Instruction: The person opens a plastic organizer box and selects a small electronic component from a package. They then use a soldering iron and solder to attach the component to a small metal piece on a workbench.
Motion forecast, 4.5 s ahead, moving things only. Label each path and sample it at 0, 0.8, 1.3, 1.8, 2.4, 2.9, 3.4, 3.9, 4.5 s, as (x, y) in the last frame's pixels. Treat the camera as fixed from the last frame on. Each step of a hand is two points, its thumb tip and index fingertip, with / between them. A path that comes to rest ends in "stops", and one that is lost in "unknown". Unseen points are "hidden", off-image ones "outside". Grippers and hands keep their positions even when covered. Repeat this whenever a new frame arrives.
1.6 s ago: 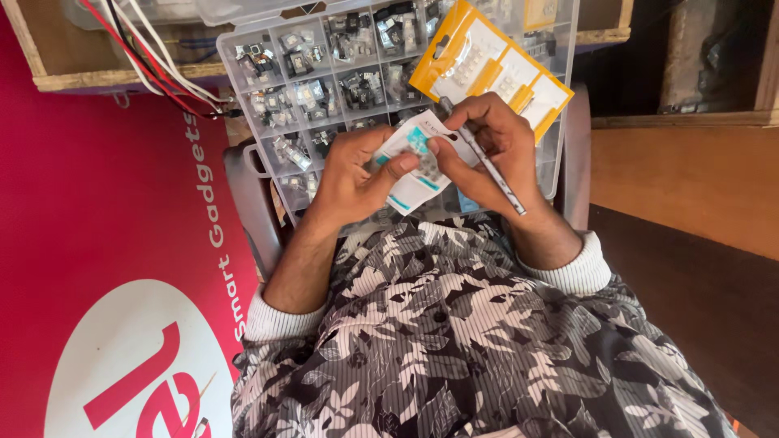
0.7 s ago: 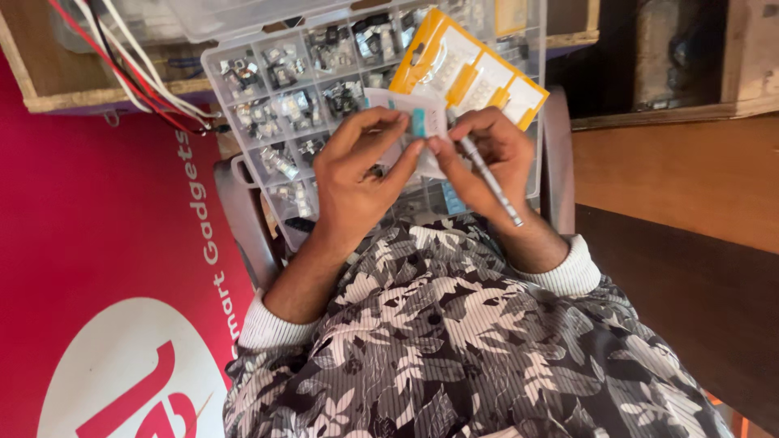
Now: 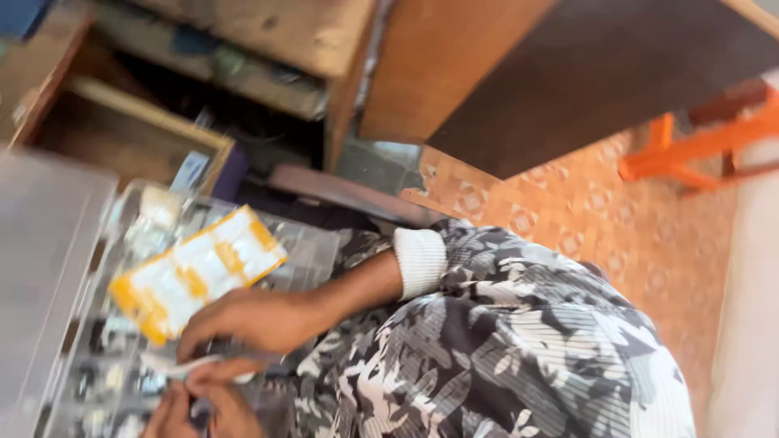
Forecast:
white and teal component package: (189, 367) (230, 228) (264, 214) (259, 214) (265, 211) (263, 207) (264, 236) (208, 287) (208, 287)
silver craft knife: hidden hidden (337, 214) (314, 211) (321, 207) (320, 198) (338, 192) (334, 231) (333, 234)
right hand: (212, 371)/(190, 353) (252, 262)/(263, 234) (282, 213)/(281, 206) (277, 208)/(274, 202) (285, 226)/(276, 205) (294, 216)/(286, 200) (299, 191)/(300, 189) (292, 224)/(295, 215) (293, 234)/(280, 217)

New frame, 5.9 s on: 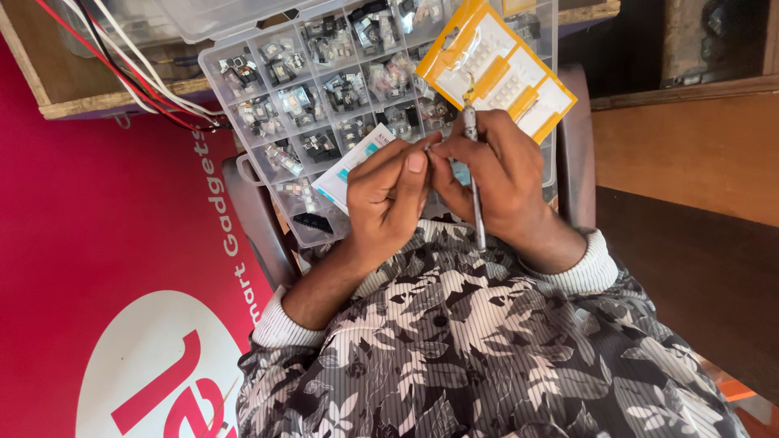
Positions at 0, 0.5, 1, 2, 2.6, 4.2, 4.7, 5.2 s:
clear plastic organizer box: (383, 97) (383, 97) (383, 97) (383, 97) (383, 97) (383, 97) (401, 88) (415, 134)
white and teal component package: (347, 170) (347, 170) (347, 170) (347, 170) (407, 168) (372, 193) stops
silver craft knife: (475, 176) (456, 177) (472, 169) (504, 151) (563, 117) hidden hidden hidden
tiny electronic component: (428, 148) (426, 140) (424, 133) (436, 133) (507, 63) hidden hidden hidden
left hand: (419, 157)/(439, 149) (413, 144)/(436, 130) (413, 144)/(434, 120) (429, 148)/(428, 133) (422, 139)/(398, 111) (116, 7)/outside outside (226, 195)/(188, 140)
right hand: (435, 149)/(447, 140) (422, 159)/(435, 142) (438, 143)/(439, 123) (444, 137)/(443, 123) (510, 74)/(510, 67) unknown

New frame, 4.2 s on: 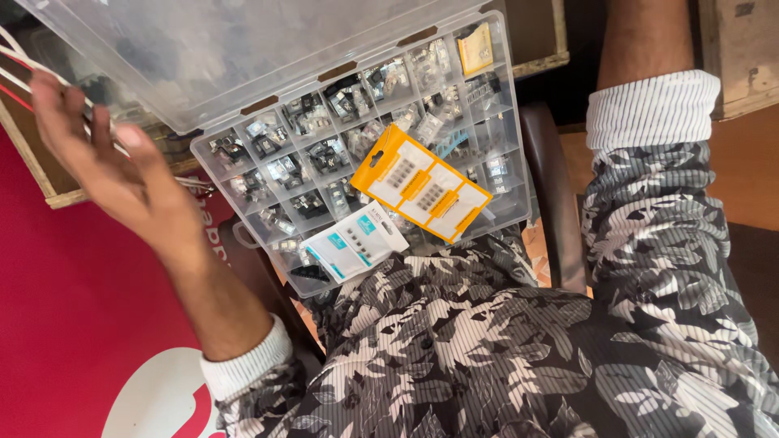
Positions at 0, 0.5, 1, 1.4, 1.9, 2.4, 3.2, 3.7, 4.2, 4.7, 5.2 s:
clear plastic organizer box: (368, 152) (369, 149) (389, 185) (381, 161) (363, 138) (392, 97) (357, 52) (349, 4) outside outside hidden
wooden drawer with purple front: (158, 134) (158, 134) (158, 134) (158, 134) (158, 134) (158, 134) (158, 134) (158, 134) (158, 134) (286, 73) (308, 5)
left hand: (133, 129)/(49, 99) (69, 117)/(66, 70) (227, 260)/(192, 218) (319, 287)/(258, 248) (232, 246)/(220, 225) (264, 196)/(249, 164) (288, 136)/(219, 119) (279, 72)/(224, 57) (247, 76)/(231, 69) (229, 140)/(237, 140) (193, 33)/(196, 58)

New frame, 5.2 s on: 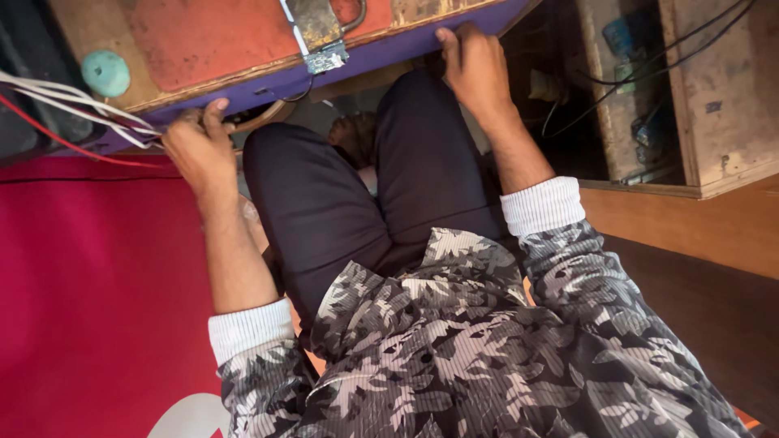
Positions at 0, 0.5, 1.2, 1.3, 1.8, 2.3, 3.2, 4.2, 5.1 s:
left hand: (219, 98)/(220, 121) (234, 196)/(229, 204) (267, 161)/(249, 187) (267, 161)/(250, 187) (294, 147)/(278, 177) (339, 64)/(290, 21) (255, 60)/(240, 46) (298, 52)/(270, 31) outside
right hand: (437, 28)/(452, 45) (508, 162)/(525, 150) (539, 201)/(542, 214) (540, 203)/(544, 215) (531, 102)/(534, 91) outside outside outside outside

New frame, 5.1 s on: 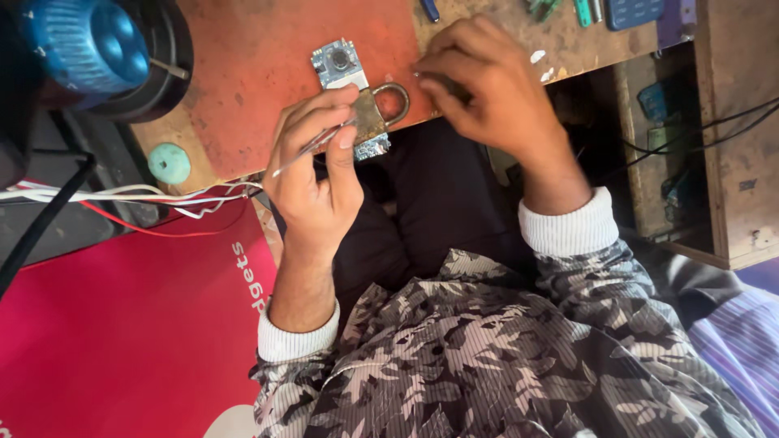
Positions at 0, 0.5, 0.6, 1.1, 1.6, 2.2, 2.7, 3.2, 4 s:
metal tweezers: (314, 146) (339, 108) (353, 100) (376, 101) (388, 85) (394, 80) (383, 80) (371, 80) (387, 75)
left hand: (351, 120)/(339, 109) (367, 104)/(355, 97) (379, 99)/(362, 98) (383, 100)/(390, 81) (396, 92)/(400, 74) (401, 81)/(405, 65) (391, 79)/(391, 64) (385, 78)/(379, 65) (396, 76)/(389, 65)
right hand: (427, 85)/(428, 72) (441, 67)/(434, 55) (430, 74)/(431, 59) (446, 77)/(431, 71) (473, 65)/(457, 68) (479, 67)/(457, 68) (450, 71)/(442, 55) (426, 75)/(424, 59) (461, 72)/(436, 60)

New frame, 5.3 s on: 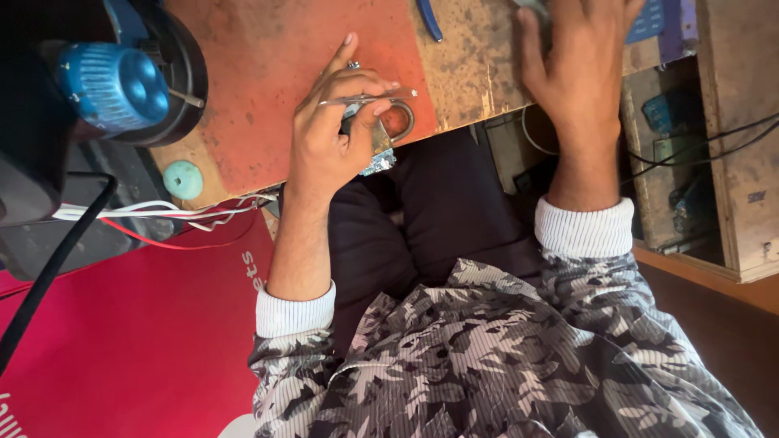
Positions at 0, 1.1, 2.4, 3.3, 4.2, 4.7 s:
metal tweezers: (359, 99) (371, 108) (371, 109) (372, 108) (371, 105) (370, 101)
solder paste syringe with green plunger: (536, 15) (473, 96) (474, 93) (474, 95) (514, 26) (519, 21)
right hand: (534, 19)/outside (526, 50)/(531, 77) (529, 46)/(532, 73) (528, 47)/(534, 75) (541, 19)/outside unknown

